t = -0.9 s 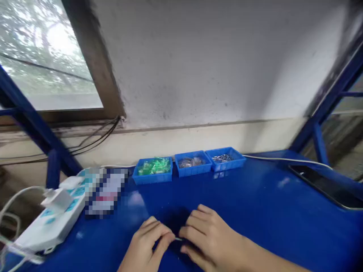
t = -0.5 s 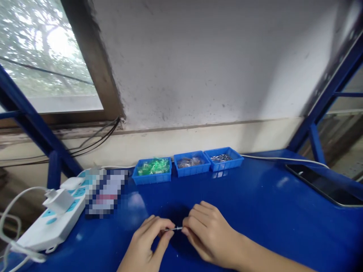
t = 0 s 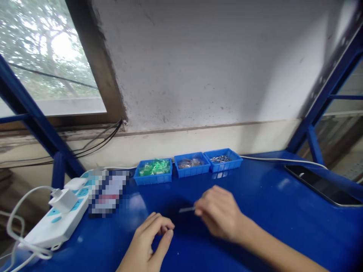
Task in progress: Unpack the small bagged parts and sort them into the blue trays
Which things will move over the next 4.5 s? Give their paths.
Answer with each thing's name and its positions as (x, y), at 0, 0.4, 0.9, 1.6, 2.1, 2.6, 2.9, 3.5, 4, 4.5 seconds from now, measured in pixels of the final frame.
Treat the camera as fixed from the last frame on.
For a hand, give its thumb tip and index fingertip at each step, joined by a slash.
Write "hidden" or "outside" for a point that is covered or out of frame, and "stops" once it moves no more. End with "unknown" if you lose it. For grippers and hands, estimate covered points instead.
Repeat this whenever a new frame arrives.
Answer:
blue plastic tray: (192, 165) (192, 165) (192, 165) (194, 164) (197, 188) (189, 184) (190, 183) (198, 181) (195, 183) (185, 191)
blue plastic tray: (223, 159) (223, 159) (223, 159) (229, 162) (230, 168) (223, 174) (225, 175) (222, 178) (220, 177) (224, 178)
bunch of silver rivets: (220, 159) (220, 159) (220, 159) (228, 161) (229, 167) (222, 176) (224, 177) (220, 181) (219, 185) (220, 195)
bunch of clear bags of screws: (190, 163) (190, 163) (190, 163) (192, 163) (196, 186) (190, 183) (189, 179) hidden hidden (198, 212)
left hand: (169, 230)/(171, 235) (155, 233)/(157, 247) (160, 230)/(166, 234) (204, 180)/(198, 165) (208, 222)/(192, 192) (187, 202)/(185, 192) (186, 195)/(186, 190) (206, 204)/(209, 185) (201, 207)/(184, 176) (179, 215)/(171, 181)
right hand: (201, 207)/(199, 208) (213, 181)/(214, 175) (204, 188)/(203, 180) (222, 166)/(223, 169) (242, 169)/(240, 173) (238, 170)/(232, 166) (239, 172)/(236, 173) (223, 177)/(222, 166) (223, 179)/(220, 169) (227, 188)/(225, 175)

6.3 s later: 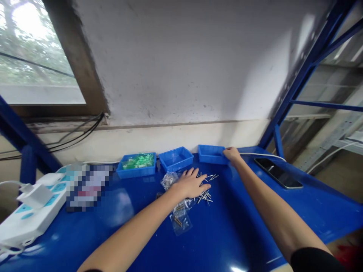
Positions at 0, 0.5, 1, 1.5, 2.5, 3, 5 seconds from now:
blue plastic tray: (137, 165) (137, 165) (141, 163) (139, 166) (151, 199) (157, 198) hidden
blue plastic tray: (210, 156) (200, 154) (202, 153) stops
bunch of clear bags of screws: (178, 204) (183, 220) stops
bunch of green parts bags: (138, 162) (138, 162) (142, 160) (140, 163) (160, 195) (173, 188) (164, 201)
left hand: (212, 184)/(207, 173) (162, 168)/(172, 161) (139, 162)/(133, 154) (131, 182)/(126, 159) (154, 217)/(127, 200) (162, 213)/(148, 181) unknown

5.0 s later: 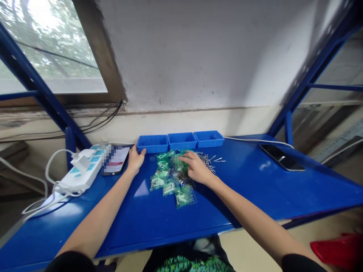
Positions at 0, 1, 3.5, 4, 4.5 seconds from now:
bunch of green parts bags: (173, 175) (182, 169) stops
right hand: (191, 166)/(178, 158) (176, 149)/(176, 142) (212, 145)/(208, 149) (204, 150)/(201, 152) (197, 154)/(193, 154)

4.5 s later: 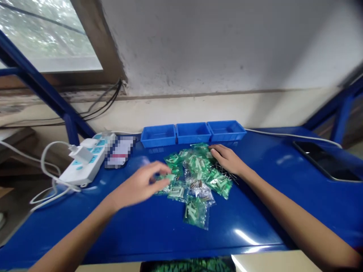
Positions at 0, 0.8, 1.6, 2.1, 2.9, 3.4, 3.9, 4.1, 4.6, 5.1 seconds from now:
small green parts bag: hidden (185, 181) (189, 175) (158, 126) (160, 135) (160, 135) (160, 135) (160, 135) (160, 135) hidden
small green parts bag: hidden hidden hidden hidden hidden hidden (198, 158) (201, 161) (196, 169) (176, 134)
left hand: (161, 186)/(164, 176) (186, 184)/(187, 181) (184, 179)/(188, 173) (163, 138)/(152, 122) (176, 154)/(177, 151) (180, 157)/(184, 150) (185, 167)/(196, 165) (186, 161)/(193, 173) (187, 173)/(195, 180) (174, 141)/(178, 150)
right hand: (212, 151)/(207, 150) (193, 174)/(194, 178) (198, 173)/(198, 176) (197, 175)/(191, 165) (194, 176)/(189, 170) (195, 173)/(190, 169) (204, 161)/(202, 153) (210, 164)/(205, 161) (203, 166)/(195, 163) (205, 173)/(197, 159)

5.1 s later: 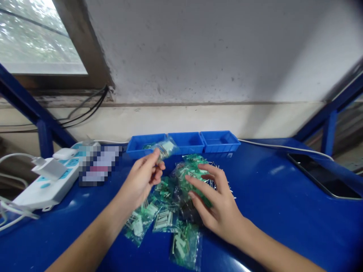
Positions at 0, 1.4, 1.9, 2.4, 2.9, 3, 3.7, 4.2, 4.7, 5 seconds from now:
small green parts bag: (164, 147) (146, 148) (146, 148) (146, 148) (146, 148) (146, 148) hidden hidden hidden hidden
small green parts bag: (164, 189) (165, 191) (183, 189) (184, 196) (187, 188) (187, 188) (146, 148) stops
small green parts bag: (138, 224) (138, 224) (138, 224) (138, 224) (138, 224) (138, 224) (138, 224) (141, 218) (144, 223) (149, 217)
left hand: (162, 156)/(167, 166) (164, 187)/(164, 178) (169, 200)/(176, 213) (174, 183)/(178, 192) (183, 202)/(188, 195) (189, 205)/(185, 197) (141, 157)/(131, 146) (158, 195)/(151, 195) (152, 202)/(150, 203) (154, 198)/(157, 197)
right hand: (197, 195)/(187, 179) (186, 204)/(180, 195) (187, 191)/(187, 204) (199, 197)/(181, 191) (194, 185)/(198, 204) (192, 190)/(189, 198) (189, 206)/(179, 196) (183, 209)/(174, 201) (181, 216)/(173, 209) (178, 222)/(169, 214)

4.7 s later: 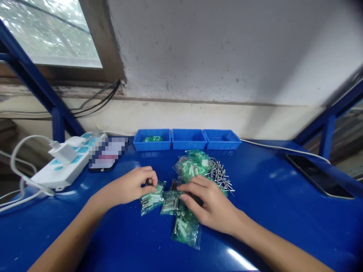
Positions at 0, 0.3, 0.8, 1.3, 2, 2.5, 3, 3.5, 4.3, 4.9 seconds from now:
small green parts bag: (151, 200) (155, 196) (184, 178) (178, 172) (182, 169) (156, 138) (156, 138) (156, 138) (156, 138) hidden
small green parts bag: (152, 194) (152, 194) (152, 194) (152, 194) (152, 194) (152, 194) (162, 169) (186, 176) (177, 175) (154, 137)
left hand: (156, 187)/(154, 188) (159, 183)/(161, 184) (178, 190)/(184, 195) (176, 176)/(179, 178) (177, 173)/(178, 177) (164, 166)/(164, 156) (162, 170)/(157, 172) (184, 190)/(182, 183) (179, 187)/(180, 189) (163, 151)/(170, 140)
right hand: (184, 196)/(176, 191) (181, 201)/(173, 196) (189, 177)/(188, 194) (194, 184)/(182, 172) (195, 187)/(177, 178) (192, 186)/(184, 178) (184, 191)/(178, 184) (198, 176)/(189, 172) (191, 182)/(180, 175) (203, 168)/(208, 178)

